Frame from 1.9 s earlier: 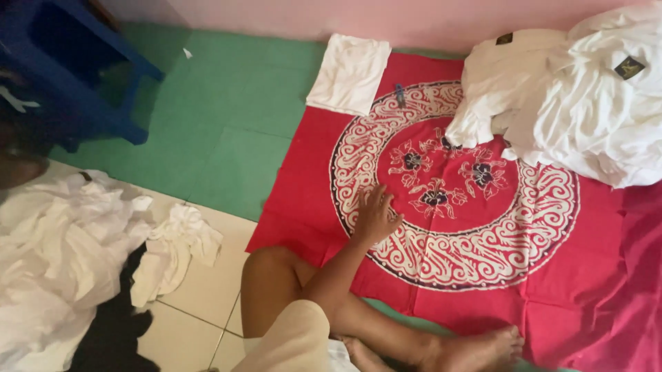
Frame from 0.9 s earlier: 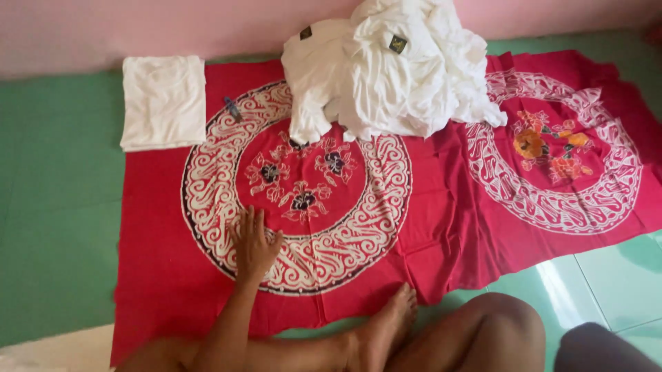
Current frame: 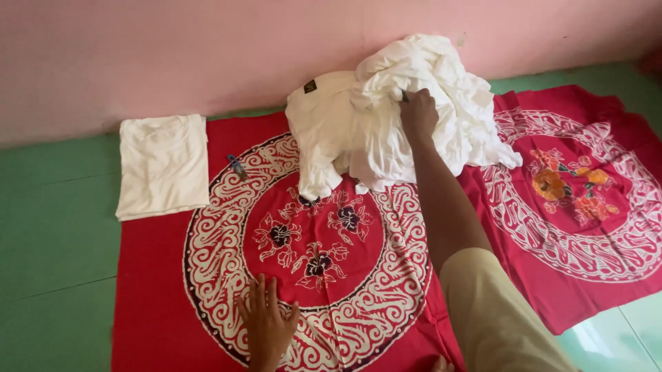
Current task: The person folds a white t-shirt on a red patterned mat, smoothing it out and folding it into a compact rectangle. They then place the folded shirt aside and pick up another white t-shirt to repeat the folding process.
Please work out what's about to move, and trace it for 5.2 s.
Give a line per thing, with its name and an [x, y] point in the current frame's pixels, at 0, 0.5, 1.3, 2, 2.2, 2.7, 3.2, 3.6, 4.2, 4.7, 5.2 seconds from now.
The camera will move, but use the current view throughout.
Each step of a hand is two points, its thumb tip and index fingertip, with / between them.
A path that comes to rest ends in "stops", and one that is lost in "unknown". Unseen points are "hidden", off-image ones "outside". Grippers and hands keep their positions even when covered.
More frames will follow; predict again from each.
white t-shirt with black label: [393, 119] [406, 95] [406, 161] [351, 263] [351, 270] [351, 259] [351, 256] [322, 289] [320, 296] [325, 280] [335, 280]
left hand: [297, 301]/[272, 277] [297, 301]/[272, 277] [294, 309]/[272, 285] [296, 332]/[286, 292] [296, 327]/[305, 305] [305, 321]/[305, 300] [302, 342]/[309, 314] [285, 315]/[306, 303] [293, 318]/[296, 320] [246, 303]/[243, 295] [284, 308]/[290, 298]
right hand: [405, 100]/[406, 98] [453, 57]/[452, 46] [446, 105]/[447, 95] [317, 350]/[306, 312] [335, 359]/[325, 324] [357, 341]/[350, 320] [321, 337]/[323, 308] outside/[290, 357] [338, 255]/[346, 237] [412, 260]/[426, 247] [403, 255]/[417, 262]

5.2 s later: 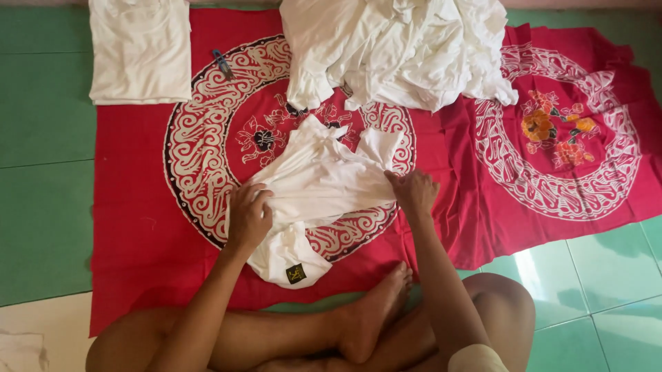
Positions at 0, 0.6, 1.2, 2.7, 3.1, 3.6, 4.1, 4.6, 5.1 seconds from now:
white t-shirt with black label: [316, 186] [318, 192] [318, 200] [302, 188] [298, 200] [293, 198] [223, 154] [219, 166] [246, 157]
left hand: [264, 204]/[271, 195] [319, 161]/[338, 148] [307, 168]/[304, 173] [200, 195]/[208, 192] [208, 232]/[207, 224] [198, 203]/[194, 201] [159, 201]/[166, 195] [86, 188]/[100, 190] [85, 183]/[103, 175]
right hand: [385, 173]/[397, 182] [368, 183]/[366, 183] [374, 185]/[373, 186] [387, 189]/[386, 179] [370, 225]/[374, 215] [356, 185]/[359, 185] [236, 165]/[239, 122] [306, 238]/[305, 222] [421, 118]/[425, 114]

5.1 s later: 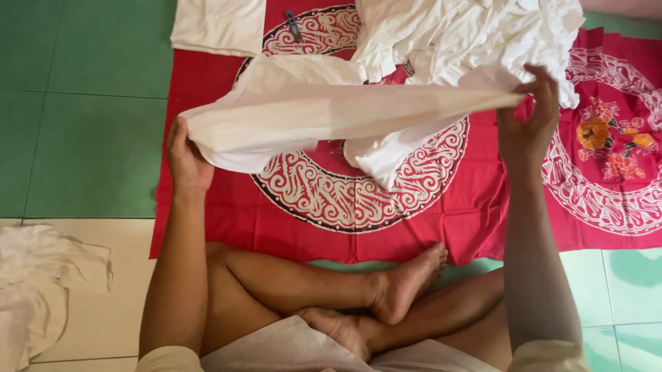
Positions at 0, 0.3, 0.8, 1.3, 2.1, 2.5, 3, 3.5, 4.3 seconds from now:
white t-shirt with black label: [331, 114] [316, 150] [324, 160] [327, 160] [329, 152] [334, 152] [337, 156] [339, 147] [347, 157]
left hand: [181, 116]/[195, 112] [205, 144]/[208, 152] [235, 198]/[215, 184] [235, 200]/[215, 190] [233, 205]/[214, 188] [237, 204]/[217, 189] [227, 198]/[218, 193] [213, 163]/[217, 163] [223, 169]/[225, 174]
right hand: [505, 100]/[513, 95] [430, 220]/[434, 205] [420, 147]/[419, 136] [426, 129]/[419, 136] [466, 231]/[476, 229] [451, 202]/[460, 200] [438, 185]/[442, 178] [461, 210]/[464, 198] [462, 204]/[461, 212]

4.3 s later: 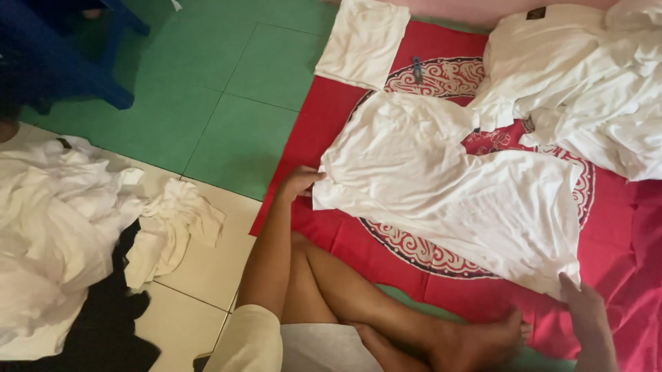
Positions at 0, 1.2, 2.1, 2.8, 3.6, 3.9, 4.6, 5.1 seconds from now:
white t-shirt with black label: [440, 191] [428, 171] [415, 171] [445, 167] [419, 164] [434, 172] [447, 179] [434, 192]
left hand: [325, 173]/[325, 178] [318, 189]/[313, 184] [323, 159]/[323, 160] [371, 190]/[360, 183] [333, 168]/[325, 171] [337, 173]/[325, 176] [318, 167]/[318, 160] [315, 217]/[301, 209]
right hand: [562, 276]/[559, 285] [449, 164]/[451, 140] [395, 107]/[391, 102] [503, 83]/[494, 59] [435, 175]/[439, 154] [535, 262]/[576, 250] [599, 265]/[612, 257] [558, 286]/[577, 288]

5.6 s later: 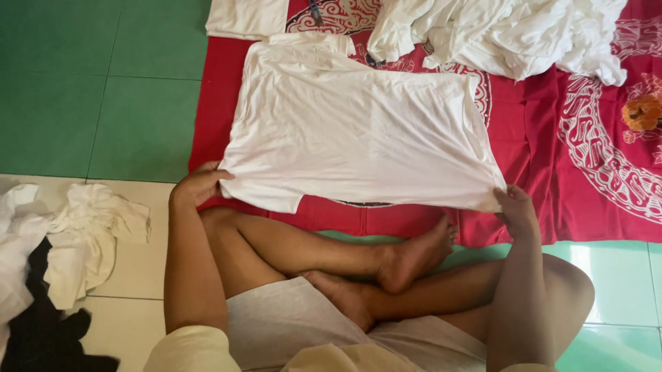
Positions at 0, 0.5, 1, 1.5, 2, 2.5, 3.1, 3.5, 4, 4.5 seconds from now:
white t-shirt with black label: [352, 134] [357, 135] [357, 133] [362, 144] [365, 122] [359, 125] [346, 110] [346, 116] stops
blue thread snips: [314, 11] [314, 11] [314, 11] [314, 11] [314, 11] [314, 11] [314, 11] outside [355, 1] [392, 8]
left hand: [236, 175]/[235, 167] [233, 186]/[215, 176] [299, 64]/[300, 53] [329, 41]/[332, 33] outside [289, 32]/[286, 31] [293, 46]/[286, 27] [297, 49]/[284, 27] [298, 46]/[279, 24] [296, 42]/[278, 33]
right hand: [495, 187]/[496, 188] [493, 195]/[504, 187] [458, 100]/[477, 80] [474, 81]/[476, 85] [482, 72]/[485, 72] [490, 70]/[492, 65] [318, 1]/[326, 7] [320, 6]/outside outside [401, 4]/[402, 3]

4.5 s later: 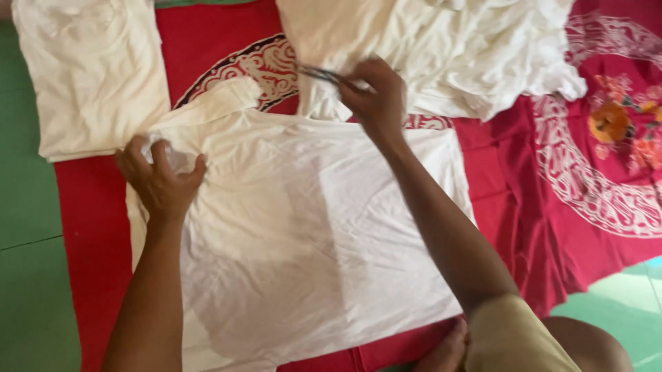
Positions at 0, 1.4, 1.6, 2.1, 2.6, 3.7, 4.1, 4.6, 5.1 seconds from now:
white t-shirt with black label: [305, 227] [318, 224] [327, 233] [324, 243] [325, 223] [315, 188] stops
blue thread snips: [326, 76] [490, 189] stops
left hand: [201, 152]/[168, 149] [187, 371]/[163, 356] outside outside [143, 358]/[114, 370] [157, 298]/[140, 302] [135, 296]/[127, 293] [125, 301]/[129, 293] [138, 306]/[139, 306]
right hand: [342, 85]/[344, 85] [477, 290]/[496, 268] [483, 296]/[500, 265] [498, 312]/[491, 297] [499, 247]/[497, 235] [466, 229]/[483, 215] [473, 222]/[488, 224] [485, 224]/[487, 224] [475, 227]/[480, 229]

